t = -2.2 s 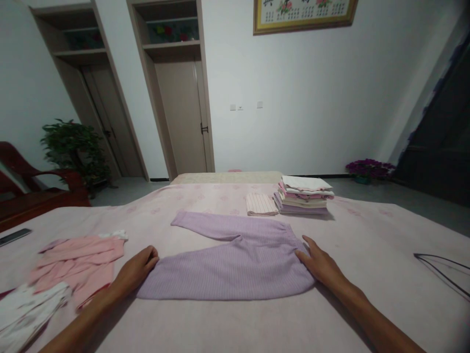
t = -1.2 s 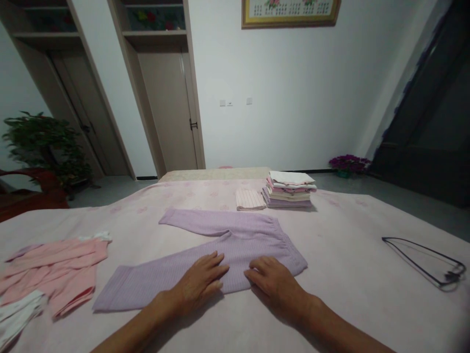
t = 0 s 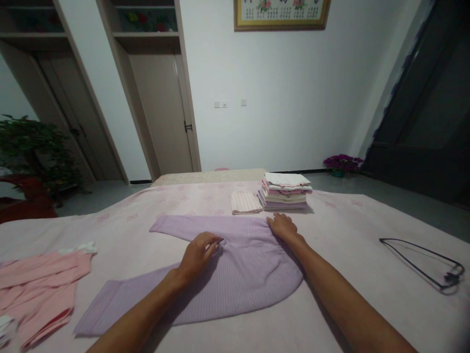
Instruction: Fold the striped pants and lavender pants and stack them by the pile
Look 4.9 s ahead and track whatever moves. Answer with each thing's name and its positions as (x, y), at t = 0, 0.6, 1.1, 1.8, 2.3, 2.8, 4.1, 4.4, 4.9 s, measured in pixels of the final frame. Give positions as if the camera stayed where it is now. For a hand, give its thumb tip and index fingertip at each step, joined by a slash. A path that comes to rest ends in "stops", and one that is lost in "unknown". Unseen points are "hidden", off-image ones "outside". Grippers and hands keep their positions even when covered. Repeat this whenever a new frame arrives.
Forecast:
lavender ribbed pants: (229, 265) (227, 264) (220, 262) (220, 261) (220, 265) (221, 266) (221, 266) (221, 262) (226, 259)
left hand: (217, 242)/(222, 240) (214, 234)/(219, 237) (173, 222)/(165, 223) (180, 215)/(176, 212) (136, 284)/(126, 291) (127, 290)/(125, 284) (146, 241)/(150, 239) (183, 213)/(187, 211) (193, 214)/(198, 209)
right hand: (269, 219)/(274, 218) (272, 216)/(276, 217) (236, 264)/(229, 242) (234, 267)/(226, 247) (236, 268)/(228, 254) (241, 262)/(236, 244) (262, 226)/(261, 217) (261, 227)/(262, 219) (269, 223)/(264, 216)

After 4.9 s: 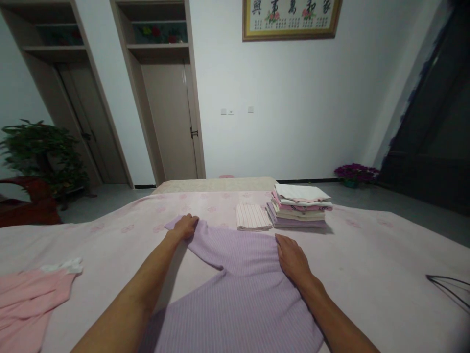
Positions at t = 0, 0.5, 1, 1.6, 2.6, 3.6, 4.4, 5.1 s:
lavender ribbed pants: (229, 286) (224, 294) (216, 325) (204, 338) (227, 281) (223, 284) (229, 285) (228, 283)
left hand: (193, 229)/(199, 222) (161, 246)/(165, 246) outside outside (130, 273)/(129, 269) (114, 292)/(112, 299) (143, 286)/(148, 271) (206, 252)/(208, 253)
right hand: (281, 246)/(274, 236) (283, 245)/(282, 243) (304, 279)/(295, 276) (315, 280)/(307, 277) (311, 251)/(311, 248) (306, 256)/(308, 243) (306, 253)/(303, 249) (305, 257)/(300, 247)

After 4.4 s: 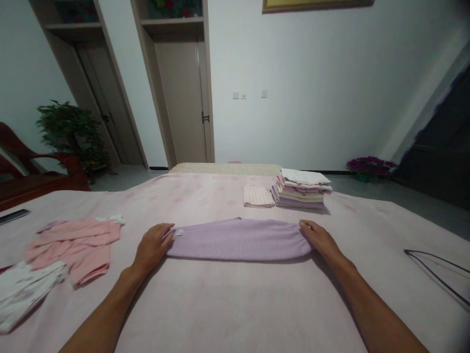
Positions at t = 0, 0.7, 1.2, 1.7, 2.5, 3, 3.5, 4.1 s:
left hand: (172, 234)/(174, 227) (219, 216)/(220, 218) (246, 217)/(240, 222) (248, 216)/(246, 214) (246, 215)/(247, 214) (259, 264)/(265, 243) (189, 228)/(194, 226) (163, 230)/(158, 233)
right hand: (301, 224)/(300, 223) (300, 227)/(297, 221) (302, 228)/(299, 221) (302, 229)/(299, 222) (301, 228)/(303, 222) (283, 237)/(284, 224) stops

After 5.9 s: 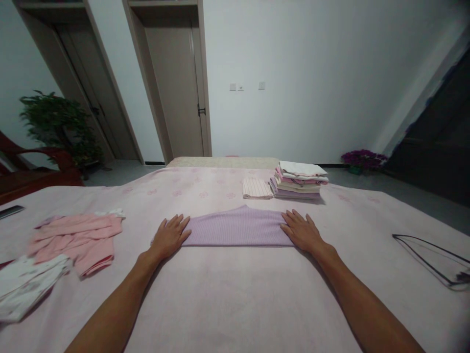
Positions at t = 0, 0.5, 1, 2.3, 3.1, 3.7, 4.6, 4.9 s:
lavender ribbed pants: (235, 227) (235, 227) (235, 227) (235, 227) (235, 227) (236, 227) (258, 226) (259, 225)
left hand: (189, 231)/(189, 219) (190, 232)/(190, 219) (190, 233)/(190, 219) (185, 226)/(187, 215) (168, 226)/(157, 234) (165, 224)/(158, 232) (240, 216)/(241, 213) (232, 228)/(232, 213)
right hand: (284, 226)/(283, 215) (237, 233)/(238, 219) (272, 222)/(272, 212) (273, 220)/(275, 210) (274, 218)/(275, 211) (284, 218)/(286, 211) (235, 208)/(232, 215) (257, 213)/(253, 209)

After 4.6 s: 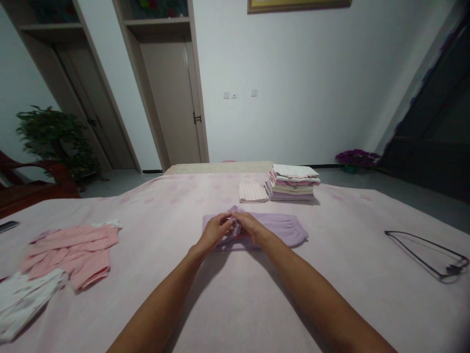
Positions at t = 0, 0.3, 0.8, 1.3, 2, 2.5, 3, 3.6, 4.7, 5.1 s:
lavender ribbed pants: (253, 229) (254, 228) (262, 228) (261, 231) (262, 231) (263, 231) (238, 229) stops
left hand: (234, 220)/(236, 217) (227, 233)/(226, 218) (229, 244)/(238, 227) (230, 245)/(245, 233) (233, 251)/(246, 237) (236, 226)/(231, 228) (209, 221)/(206, 220) (230, 229)/(227, 217) (202, 232)/(198, 237) (207, 228)/(205, 231)
right hand: (229, 212)/(227, 219) (251, 217)/(247, 213) (282, 219)/(275, 213) (293, 227)/(287, 218) (296, 229)/(292, 222) (292, 228)/(297, 228) (265, 226)/(268, 221) (243, 229)/(244, 215) (228, 252)/(226, 232) (226, 256)/(225, 234)

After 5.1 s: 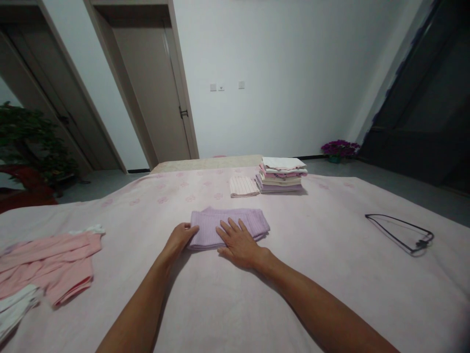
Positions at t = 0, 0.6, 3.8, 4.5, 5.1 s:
lavender ribbed pants: (228, 227) (240, 224) (241, 180) stops
left hand: (199, 225)/(197, 228) (236, 207)/(235, 206) (200, 230)/(201, 221) (200, 230)/(202, 221) (166, 226)/(168, 216)
right hand: (218, 252)/(216, 230) (241, 205)/(233, 207) (248, 178)/(251, 174) unknown

